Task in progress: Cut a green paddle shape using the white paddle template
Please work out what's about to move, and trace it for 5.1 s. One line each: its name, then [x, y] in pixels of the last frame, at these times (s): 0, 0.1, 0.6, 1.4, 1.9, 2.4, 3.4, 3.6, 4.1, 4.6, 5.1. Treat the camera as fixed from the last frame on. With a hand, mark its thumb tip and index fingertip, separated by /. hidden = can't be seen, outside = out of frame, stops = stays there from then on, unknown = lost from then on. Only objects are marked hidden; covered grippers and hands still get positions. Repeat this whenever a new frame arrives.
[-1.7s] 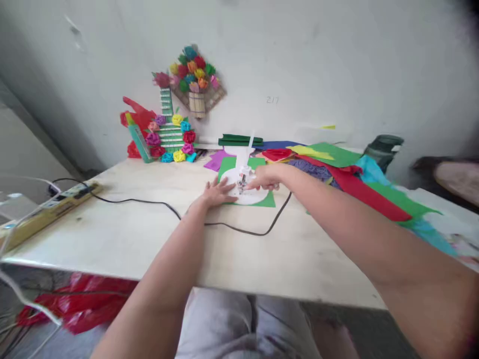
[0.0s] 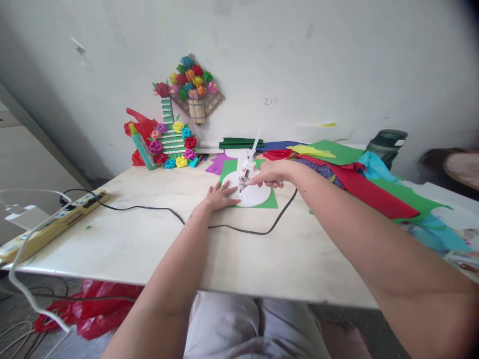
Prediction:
white hot glue gun: [248, 172] [251, 170] [254, 176] [252, 177] [248, 179] [247, 179] [249, 179] [249, 178] [250, 177] [251, 179] [261, 175]
right hand: [245, 187]/[260, 187] [249, 184]/[263, 185] [252, 189]/[268, 189] [249, 191]/[265, 190] [246, 196]/[263, 191] [247, 196]/[263, 191] [247, 194]/[266, 192] [247, 195]/[266, 192] [247, 196]/[266, 192] [248, 195]/[266, 192] [260, 187]/[274, 184]

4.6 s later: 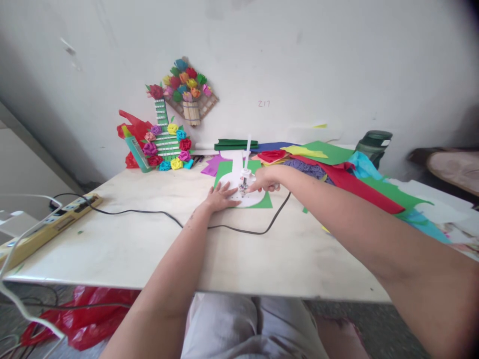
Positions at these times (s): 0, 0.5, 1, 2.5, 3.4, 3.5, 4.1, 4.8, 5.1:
white hot glue gun: [245, 179] [255, 175] [255, 176] [251, 180] [255, 173] [265, 158] [279, 176] [289, 172] [287, 174]
green rectangular sheet: [247, 183] [247, 183] [247, 183] [247, 183] [247, 183] [247, 183] [246, 183] [223, 154] [238, 128]
white paddle template: [239, 187] [239, 187] [239, 187] [239, 187] [239, 187] [239, 187] [242, 184] [223, 155] [250, 68]
right hand: [243, 196]/[261, 192] [254, 187]/[268, 184] [252, 190]/[266, 188] [250, 197]/[267, 192] [254, 189]/[269, 185] [260, 176]/[272, 175] [269, 179]/[270, 183] [280, 173]/[279, 180] [276, 170]/[276, 178]

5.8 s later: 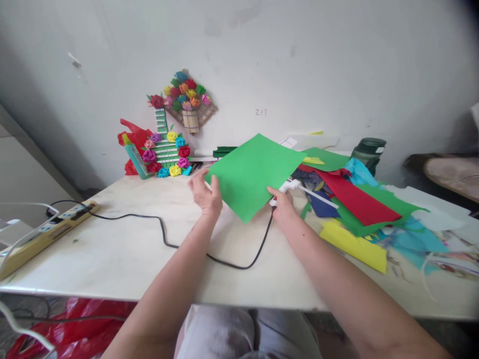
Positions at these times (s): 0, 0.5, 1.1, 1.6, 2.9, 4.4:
white hot glue gun: [289, 185] [285, 183] [281, 183] [282, 181] [288, 180] [254, 193]
green rectangular sheet: [254, 174] [246, 178] [242, 173] [237, 165] [239, 174] [237, 178]
white paddle template: [289, 144] [268, 133] [258, 130] [243, 123] [239, 131] [238, 143]
left hand: [214, 178]/[210, 173] [194, 175]/[202, 184] [205, 181]/[203, 189] [206, 181]/[206, 188] [223, 195]/[221, 190] [225, 194]/[222, 190]
right hand: [268, 188]/[278, 185] [264, 189]/[274, 182] [265, 187]/[272, 183] [264, 189]/[275, 187] [271, 188]/[280, 186] [251, 203]/[258, 210]

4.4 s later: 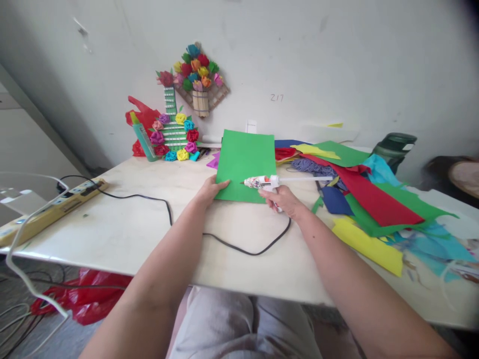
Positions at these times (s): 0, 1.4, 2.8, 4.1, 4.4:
white paddle template: [251, 128] [237, 116] stops
right hand: [260, 193]/[266, 201] [265, 185]/[267, 194] [255, 193]/[257, 197] stops

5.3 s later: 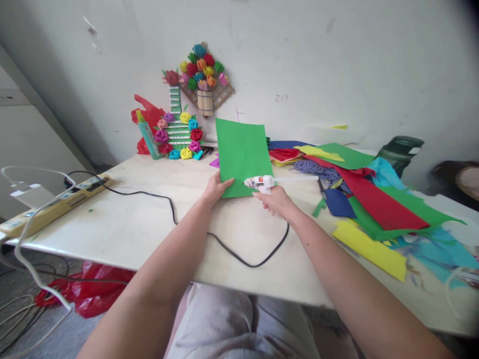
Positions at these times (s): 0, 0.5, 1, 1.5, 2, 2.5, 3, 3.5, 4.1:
white hot glue gun: [261, 183] [262, 183] [262, 183] [262, 183] [271, 176] [272, 179] stops
green rectangular sheet: [244, 159] [245, 157] [246, 156] [247, 154] [249, 155] [247, 157] [248, 162] [250, 176] [250, 177]
white paddle template: [241, 115] [242, 112] [245, 109] [248, 105] [249, 105] [248, 107] [248, 120] [251, 149] [250, 150]
left hand: [236, 179]/[234, 171] [237, 180]/[234, 170] [237, 180]/[235, 170] [237, 180]/[236, 170] [237, 181]/[234, 172] [236, 181]/[232, 174] [236, 181]/[233, 177] [235, 187]/[224, 184] [244, 198]/[241, 183]
right hand: [254, 195]/[257, 197] [255, 195]/[257, 197] [255, 195]/[258, 197] [254, 195]/[258, 198] [263, 186]/[269, 194] [264, 190]/[272, 196] [263, 192]/[268, 194] [263, 194]/[271, 196] [265, 192]/[275, 192]

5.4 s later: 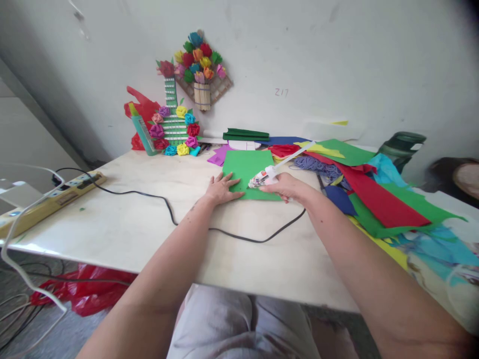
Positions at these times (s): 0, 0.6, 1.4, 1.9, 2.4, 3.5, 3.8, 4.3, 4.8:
white hot glue gun: [264, 177] [262, 176] [257, 175] [264, 168] [273, 173] [284, 169] [288, 167] [280, 176] [279, 177]
green rectangular sheet: [250, 174] [250, 174] [250, 174] [250, 174] [250, 174] [253, 172] [254, 161] stops
white paddle template: [250, 146] [250, 146] [250, 146] [250, 146] [250, 146] [254, 144] [264, 118] [261, 123] [260, 125]
right hand: [259, 192]/[271, 188] [256, 191]/[271, 187] [255, 192]/[268, 188] [258, 185]/[271, 180] [267, 187]/[276, 185] [274, 176]/[280, 180] [279, 176]/[284, 183] [276, 186]/[284, 190] [275, 188]/[283, 191]

